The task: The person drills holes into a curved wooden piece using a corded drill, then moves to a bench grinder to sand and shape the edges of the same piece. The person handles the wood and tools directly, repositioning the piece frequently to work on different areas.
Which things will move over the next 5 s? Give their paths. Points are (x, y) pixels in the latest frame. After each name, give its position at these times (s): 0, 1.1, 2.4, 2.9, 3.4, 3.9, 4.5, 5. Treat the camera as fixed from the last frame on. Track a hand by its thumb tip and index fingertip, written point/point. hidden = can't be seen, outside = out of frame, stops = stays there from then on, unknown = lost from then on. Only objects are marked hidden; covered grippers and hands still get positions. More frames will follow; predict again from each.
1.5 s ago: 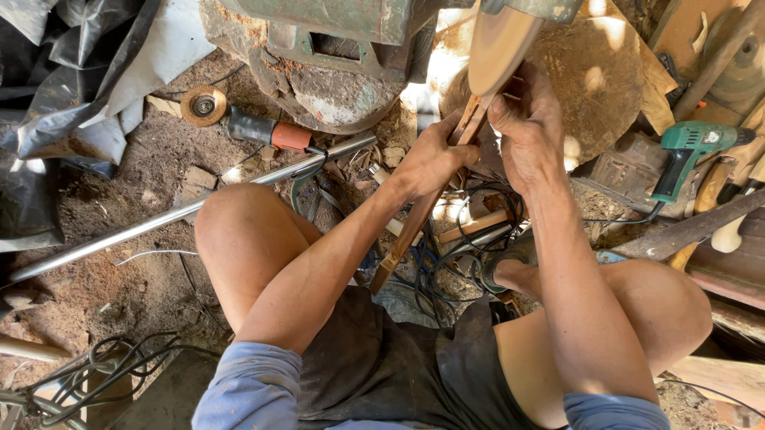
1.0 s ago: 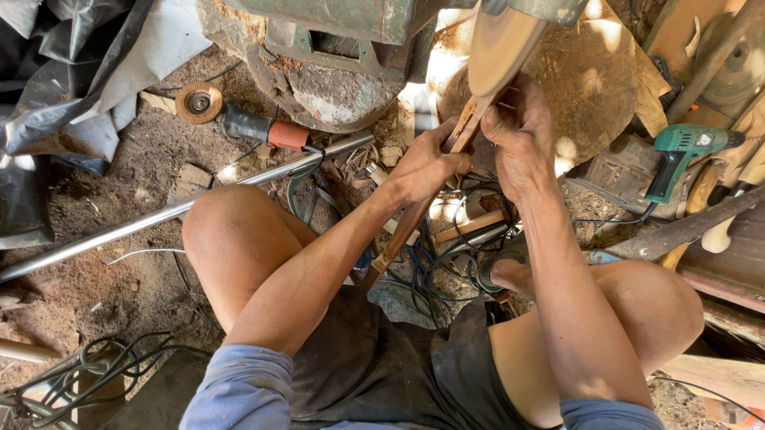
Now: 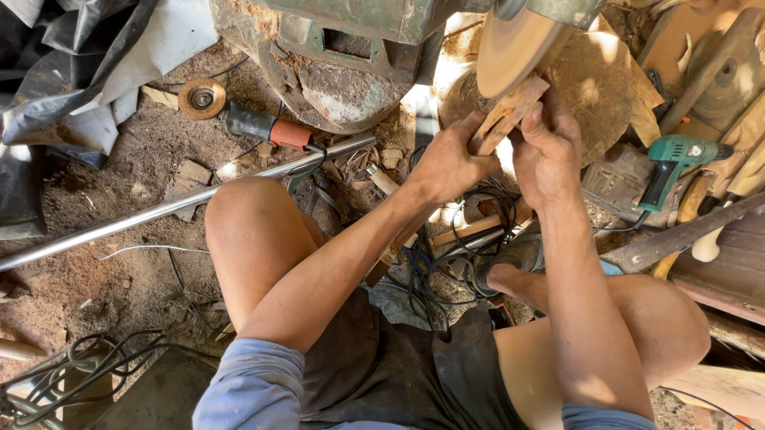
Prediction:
curved wooden piece: (488, 137) (472, 139) (470, 141) (465, 142) (476, 149) (489, 132) (478, 134) (469, 138)
left hand: (488, 170)/(483, 112) (483, 165)/(478, 120) (485, 165)/(477, 116) (476, 171)/(477, 140) (473, 185)/(469, 134) (493, 157)/(476, 105) (482, 160)/(470, 106) (476, 165)/(463, 106)
right hand: (528, 111)/(530, 65) (508, 107)/(511, 62) (505, 108)/(510, 63) (498, 116)/(504, 79) (504, 140)/(515, 85) (534, 112)/(521, 72) (511, 108)/(506, 75) (499, 115)/(499, 76)

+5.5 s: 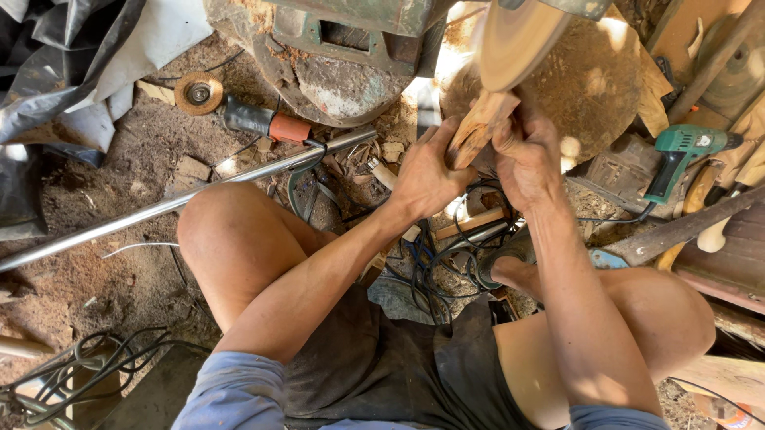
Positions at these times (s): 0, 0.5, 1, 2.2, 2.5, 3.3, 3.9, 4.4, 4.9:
curved wooden piece: (469, 143) (504, 162) (505, 137) (487, 111) (492, 113) (484, 118) (473, 120) (468, 124) (466, 125)
left hand: (468, 176)/(456, 118) (482, 205)/(470, 141) (484, 172)/(482, 107) (494, 146)/(487, 84) (504, 137)/(494, 99) (496, 140)/(486, 104) (481, 148)/(479, 107) (473, 151)/(475, 108) (471, 156)/(475, 114)
right hand: (495, 128)/(500, 73) (558, 153)/(534, 109) (571, 109)/(541, 75) (535, 74)/(537, 28) (544, 70)/(541, 21) (522, 76)/(528, 27) (511, 82)/(524, 36) (504, 90)/(515, 54) (500, 95)/(512, 59)

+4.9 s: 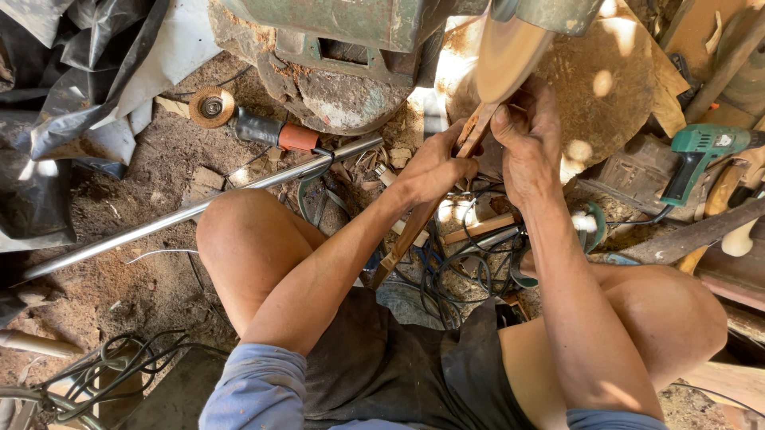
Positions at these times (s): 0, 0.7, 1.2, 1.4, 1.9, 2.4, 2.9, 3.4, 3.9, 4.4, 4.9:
curved wooden piece: (466, 141) (482, 132) (476, 133) (474, 134) (467, 140) (469, 141) (486, 130) (478, 126) (472, 131) (467, 136) (467, 140)
left hand: (472, 172)/(477, 129) (487, 170)/(485, 123) (491, 153)/(486, 108) (484, 158)/(484, 117) (476, 169)/(478, 125) (476, 175)/(473, 129) (476, 171)/(474, 109) (472, 161)/(470, 82) (466, 169)/(468, 107) (462, 171)/(461, 118) (464, 177)/(459, 131)
right hand: (496, 114)/(510, 77) (514, 107)/(532, 57) (508, 93)/(523, 46) (506, 97)/(521, 49) (497, 110)/(509, 71) (498, 120)/(511, 68) (524, 111)/(526, 58) (504, 102)/(516, 46) (496, 115)/(507, 62) (488, 124)/(498, 73) (486, 131)/(495, 77)

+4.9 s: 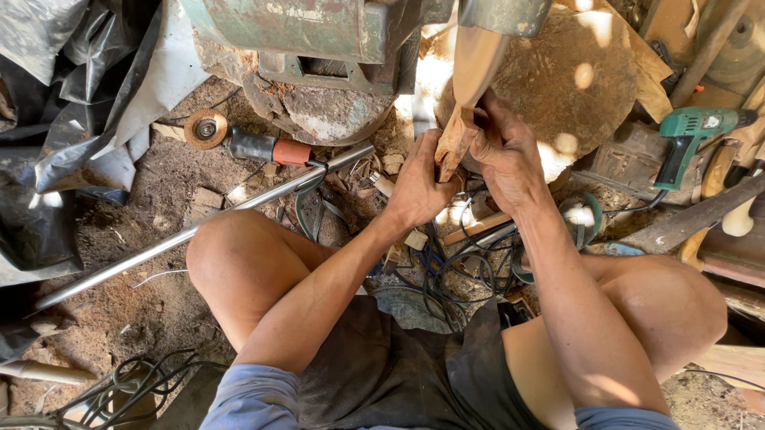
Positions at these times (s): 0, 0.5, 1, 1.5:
curved wooden piece: (453, 147) (455, 154) (484, 142) (468, 137)
left hand: (453, 183)/(445, 138) (453, 190)/(445, 148) (470, 189)/(461, 126) (467, 175)/(456, 117)
right hand: (469, 138)/(475, 83) (469, 146)/(475, 94) (512, 122)/(518, 74) (498, 102)/(502, 50)

